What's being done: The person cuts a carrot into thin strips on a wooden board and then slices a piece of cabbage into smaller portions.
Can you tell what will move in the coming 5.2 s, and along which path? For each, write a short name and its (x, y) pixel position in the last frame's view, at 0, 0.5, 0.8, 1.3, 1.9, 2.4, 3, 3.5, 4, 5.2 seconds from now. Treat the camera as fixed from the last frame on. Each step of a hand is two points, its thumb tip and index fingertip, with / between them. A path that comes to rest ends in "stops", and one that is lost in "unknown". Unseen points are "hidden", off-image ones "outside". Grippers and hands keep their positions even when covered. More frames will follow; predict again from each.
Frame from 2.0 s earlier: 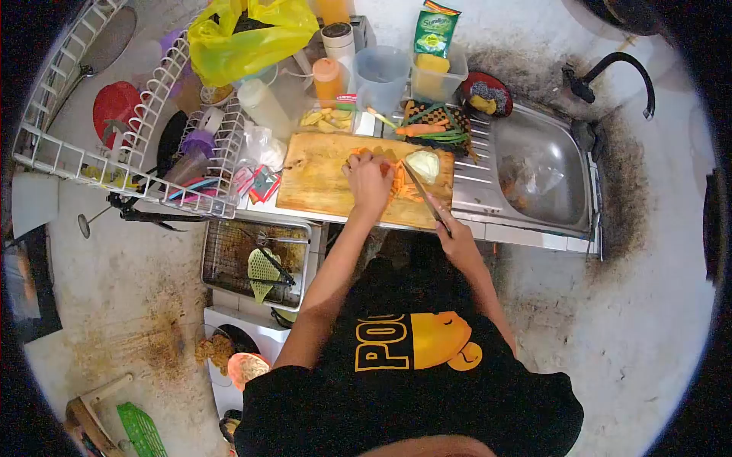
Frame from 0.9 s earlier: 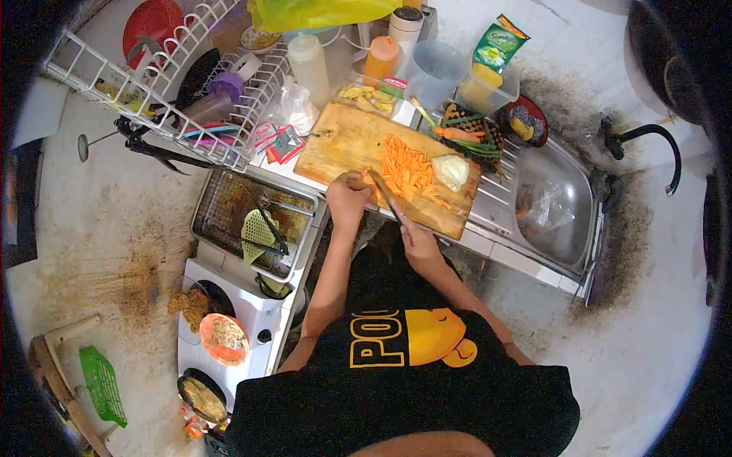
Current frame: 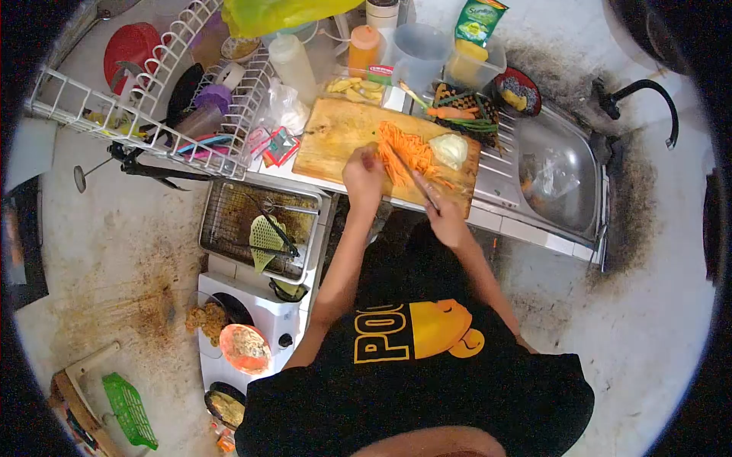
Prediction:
kitchen knife with black handle: (412, 177) (437, 187) (463, 178) (447, 190) (412, 181) (421, 199) (406, 185) (402, 180) (407, 175) (399, 181)
small carrot slice: hidden hidden hidden hidden (380, 134) (378, 177) (373, 177) (377, 180) stops
left hand: (380, 159)/(371, 150) (394, 156)/(392, 148) (403, 161)/(394, 158) (395, 147)/(386, 150) (388, 138)/(383, 134) (379, 176)/(374, 175) (379, 192)/(366, 175) (381, 207)/(377, 178) (383, 208)/(378, 178) (381, 215)/(377, 181)
right hand: (426, 203)/(418, 173) (457, 220)/(454, 199) (481, 211)/(477, 183) (473, 207)/(456, 187) (431, 194)/(414, 176) (446, 217)/(431, 197) (428, 203)/(413, 181) (438, 190)/(409, 178) (443, 188)/(415, 174) (436, 187)/(404, 177)

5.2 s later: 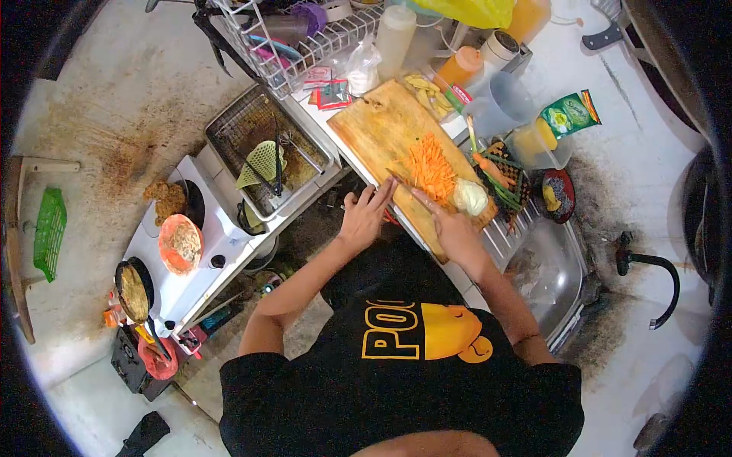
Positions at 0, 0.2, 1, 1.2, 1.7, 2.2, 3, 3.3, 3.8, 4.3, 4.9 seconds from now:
kitchen knife with black handle: (412, 192) (426, 206) (402, 202) (428, 201) (493, 246) (510, 253) (450, 220) (420, 201) (401, 179) (396, 180) (402, 168)
cabbage wedge: (469, 197) (469, 197) (469, 197) (469, 197) (469, 197) (479, 186) (387, 165) stops
left hand: (376, 210)/(393, 180) (375, 213)/(392, 181) (370, 178)/(366, 139) (402, 184)/(396, 147) (458, 210)/(480, 172) (495, 184)/(496, 173) (407, 175)/(392, 152) (395, 158)/(388, 142) (400, 157)/(394, 147) (397, 160)/(394, 153) (397, 163)/(396, 153)
right hand: (439, 219)/(418, 192) (447, 229)/(431, 203) (417, 229)/(409, 202) (431, 230)/(434, 202) (474, 270)/(494, 254) (494, 275)/(509, 259) (448, 260)/(452, 233) (418, 223)/(428, 201) (396, 217)/(403, 192) (391, 207)/(395, 188) (397, 203)/(403, 181)

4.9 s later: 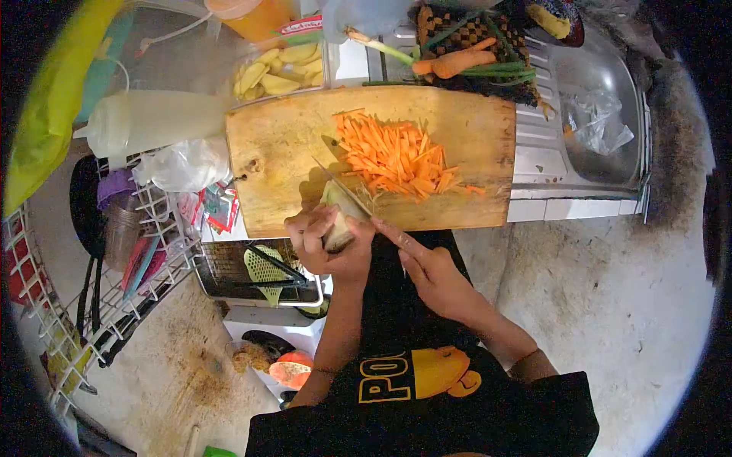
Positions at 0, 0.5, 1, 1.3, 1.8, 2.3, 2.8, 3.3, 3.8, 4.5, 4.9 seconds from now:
kitchen knife with black handle: (360, 207) (346, 189) (357, 215) (379, 168) (396, 243) (410, 222) (377, 240) (349, 216) (337, 190) (347, 214) (332, 197)
cabbage wedge: (341, 215) (333, 211) (309, 200) (305, 202) (302, 205) (298, 209) (310, 223) (322, 218) (323, 207) (325, 216) (323, 218)
left hand: (349, 213)/(334, 215) (347, 205)/(330, 207) (313, 191)/(297, 199) (305, 193)/(288, 200) (278, 202)/(273, 203) (278, 204)/(271, 203) (294, 221)/(290, 214) (298, 205)/(297, 199) (299, 181)/(294, 180) (296, 189)/(294, 190) (301, 185)/(299, 184)
right hand: (401, 257)/(379, 222) (377, 233)/(365, 196) (384, 236)/(363, 206) (411, 209)/(396, 173) (431, 271)/(414, 243) (443, 255)/(421, 219) (404, 265)/(384, 238) (387, 252)/(363, 219) (376, 239)/(345, 190) (388, 249)/(358, 209) (380, 236)/(339, 200)

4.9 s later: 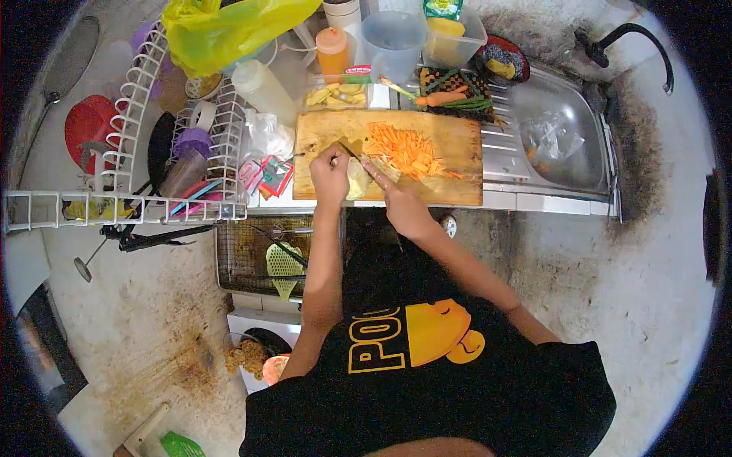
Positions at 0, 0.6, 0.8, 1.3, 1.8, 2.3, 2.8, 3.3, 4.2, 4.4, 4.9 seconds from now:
kitchen knife with black handle: (363, 163) (363, 166) (367, 171) (357, 166) (370, 166) (358, 163) (366, 178) (365, 180) (359, 163) (356, 174) (358, 159)
cabbage wedge: (355, 178) (355, 181) (347, 181) (340, 176) (340, 173) (337, 171) (345, 176) (342, 179) (343, 173) (340, 177) (340, 179)
left hand: (345, 154)/(342, 157) (368, 186)/(339, 159) (360, 185)/(329, 160) (350, 177)/(325, 161) (322, 160)/(316, 160) (311, 154)/(310, 156) (324, 166)/(323, 166) (344, 174)/(338, 172) stops
right hand: (390, 198)/(367, 163) (388, 203)/(368, 166) (388, 199)/(372, 164) (383, 199)/(364, 161) (391, 200)/(377, 161) (382, 193)/(369, 158) (387, 206)/(376, 183) (389, 208)/(376, 186) (377, 186)/(366, 162) (375, 199)/(364, 181) (378, 182)/(369, 165)

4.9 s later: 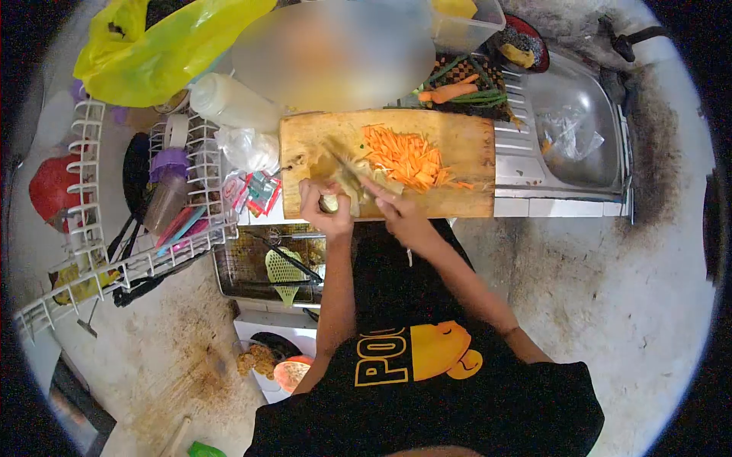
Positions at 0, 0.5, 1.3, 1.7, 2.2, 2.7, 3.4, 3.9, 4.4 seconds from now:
kitchen knife with black handle: (353, 175) (354, 182) (352, 174) (344, 181) (361, 168) (361, 195) (414, 178) (395, 196) (428, 200)
cabbage wedge: (334, 200) (337, 200) (340, 199) (339, 201) (339, 198) (338, 198) (324, 189) (329, 191) (321, 192)
pile of shredded cabbage: (375, 179) (375, 179) (375, 179) (375, 179) (375, 179) (375, 179) (375, 179) (359, 169) (384, 178)
left hand: (337, 191)/(332, 193) (343, 199)/(336, 194) (346, 199)/(340, 194) (346, 196)/(340, 194) (344, 199)/(339, 197) (344, 199)/(338, 196) (327, 189)/(319, 189) (331, 191)/(322, 187) (364, 174)/(364, 147)
right hand: (378, 202)/(366, 180) (384, 212)/(367, 188) (380, 200)/(363, 176) (370, 207)/(353, 181) (386, 199)/(375, 179) (388, 222)/(370, 198) (431, 199)/(422, 169) (422, 217)/(409, 196) (445, 219)/(436, 192)

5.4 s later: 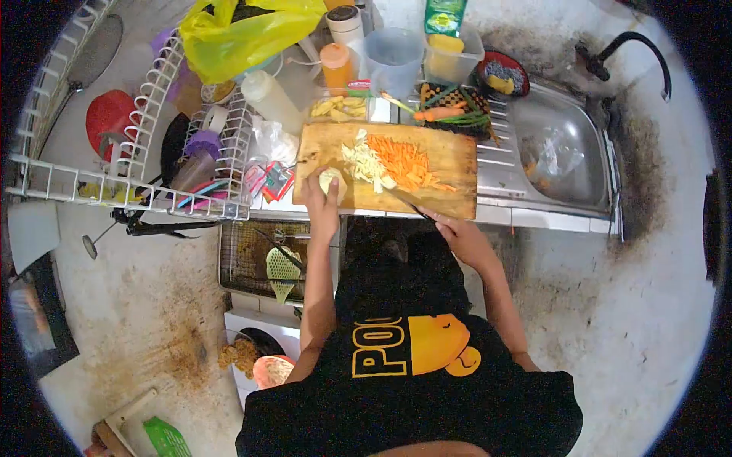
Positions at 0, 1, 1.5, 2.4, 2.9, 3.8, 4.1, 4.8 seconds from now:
kitchen knife with black handle: (409, 205) (416, 193) (424, 190) (351, 187) (347, 181) (342, 178) (345, 180) (350, 180)
left hand: (336, 179)/(323, 167) (361, 195)/(355, 176) (373, 172)/(363, 158) (333, 183)/(329, 181) (336, 187)/(327, 185) (337, 182)/(327, 185) (336, 183)/(326, 186) (334, 177)/(325, 181)
right hand: (437, 228)/(423, 210) (437, 212)/(424, 190) (442, 216)/(435, 193) (364, 212)/(357, 190) (362, 200)/(353, 183) (354, 195)/(344, 179) (357, 204)/(355, 173) (365, 202)/(361, 183)

